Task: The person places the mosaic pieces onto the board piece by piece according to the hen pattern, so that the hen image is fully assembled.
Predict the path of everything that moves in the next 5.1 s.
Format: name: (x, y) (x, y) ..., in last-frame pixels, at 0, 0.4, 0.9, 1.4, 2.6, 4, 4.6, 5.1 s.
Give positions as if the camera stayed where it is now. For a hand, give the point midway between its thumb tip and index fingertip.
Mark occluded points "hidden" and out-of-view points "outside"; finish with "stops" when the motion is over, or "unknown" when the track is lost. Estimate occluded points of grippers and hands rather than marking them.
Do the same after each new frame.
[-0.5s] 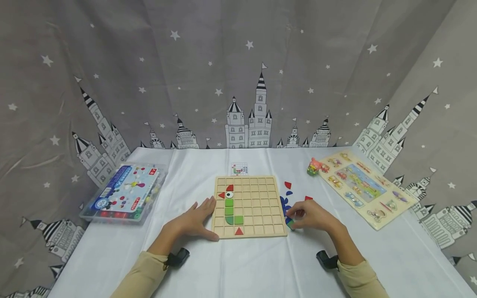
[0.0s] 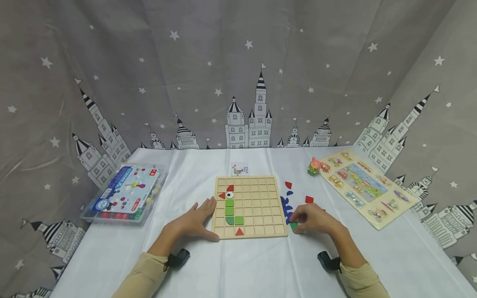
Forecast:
dark green quarter-circle tile: (294, 225) (296, 225) (295, 224) (286, 219) (249, 220) stops
right hand: (283, 227) (285, 226) (285, 226) (275, 221) (239, 222) (236, 222) (246, 207) (264, 192)

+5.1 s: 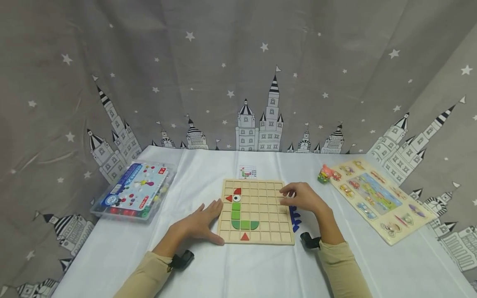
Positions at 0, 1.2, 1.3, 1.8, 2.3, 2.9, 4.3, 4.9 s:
red quarter-circle tile: hidden (298, 190) (298, 191) (298, 191) (288, 193) (271, 198) (246, 214) (246, 214)
right hand: (272, 197) (288, 191) (288, 191) (287, 192) (277, 195) (261, 200) (236, 216) (236, 215)

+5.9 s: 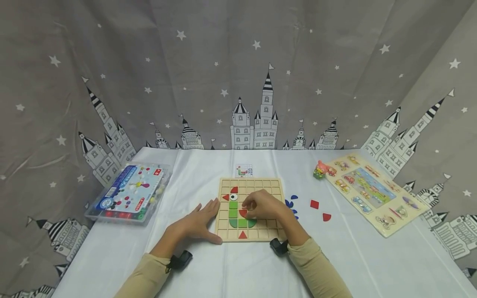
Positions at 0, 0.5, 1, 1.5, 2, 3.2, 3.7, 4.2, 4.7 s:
red square tile: (315, 204) (315, 204) (315, 204) (315, 204) (315, 204) (314, 204) (304, 204) (293, 204) (276, 208)
right hand: (235, 212) (251, 208) (270, 202) (286, 202) (302, 201) (303, 206) (294, 205) (283, 206) (266, 209)

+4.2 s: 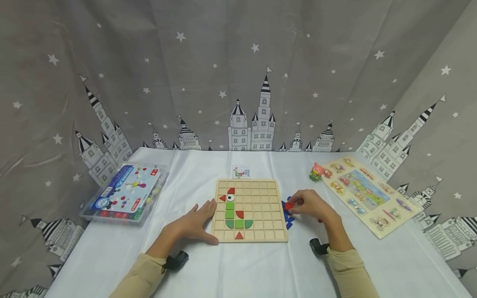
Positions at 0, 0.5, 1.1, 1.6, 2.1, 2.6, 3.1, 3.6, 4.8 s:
red square tile: (289, 205) (272, 209) (254, 211) (249, 213) stops
right hand: (279, 207) (263, 210) (245, 213) (240, 214) (240, 215) (239, 215) (239, 215) (241, 214) (272, 212)

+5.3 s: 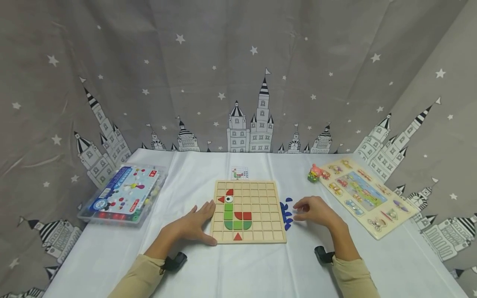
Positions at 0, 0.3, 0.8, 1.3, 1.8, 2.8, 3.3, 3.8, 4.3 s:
red quarter-circle tile: (320, 219) (320, 219) (320, 219) (320, 219) (319, 218) (302, 214) (289, 213) (277, 213) (267, 214)
right hand: (285, 213) (298, 214) (310, 220) (309, 221) (308, 221) (290, 216) (278, 214) (266, 215) (256, 215)

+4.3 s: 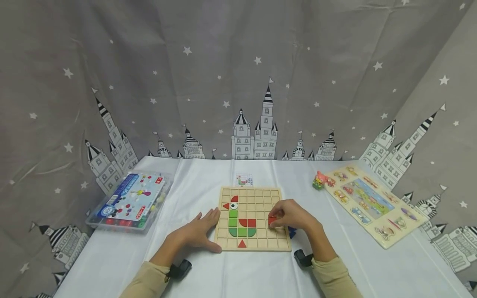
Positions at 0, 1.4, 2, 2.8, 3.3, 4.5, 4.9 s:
red quarter-circle tile: (272, 220) (260, 223) stops
blue half-circle tile: (294, 206) (294, 206) (294, 206) (293, 206) (292, 203) (288, 201) (273, 206)
right hand: (261, 222) (249, 223) (252, 222) (284, 212) (283, 209) (280, 203) (265, 207)

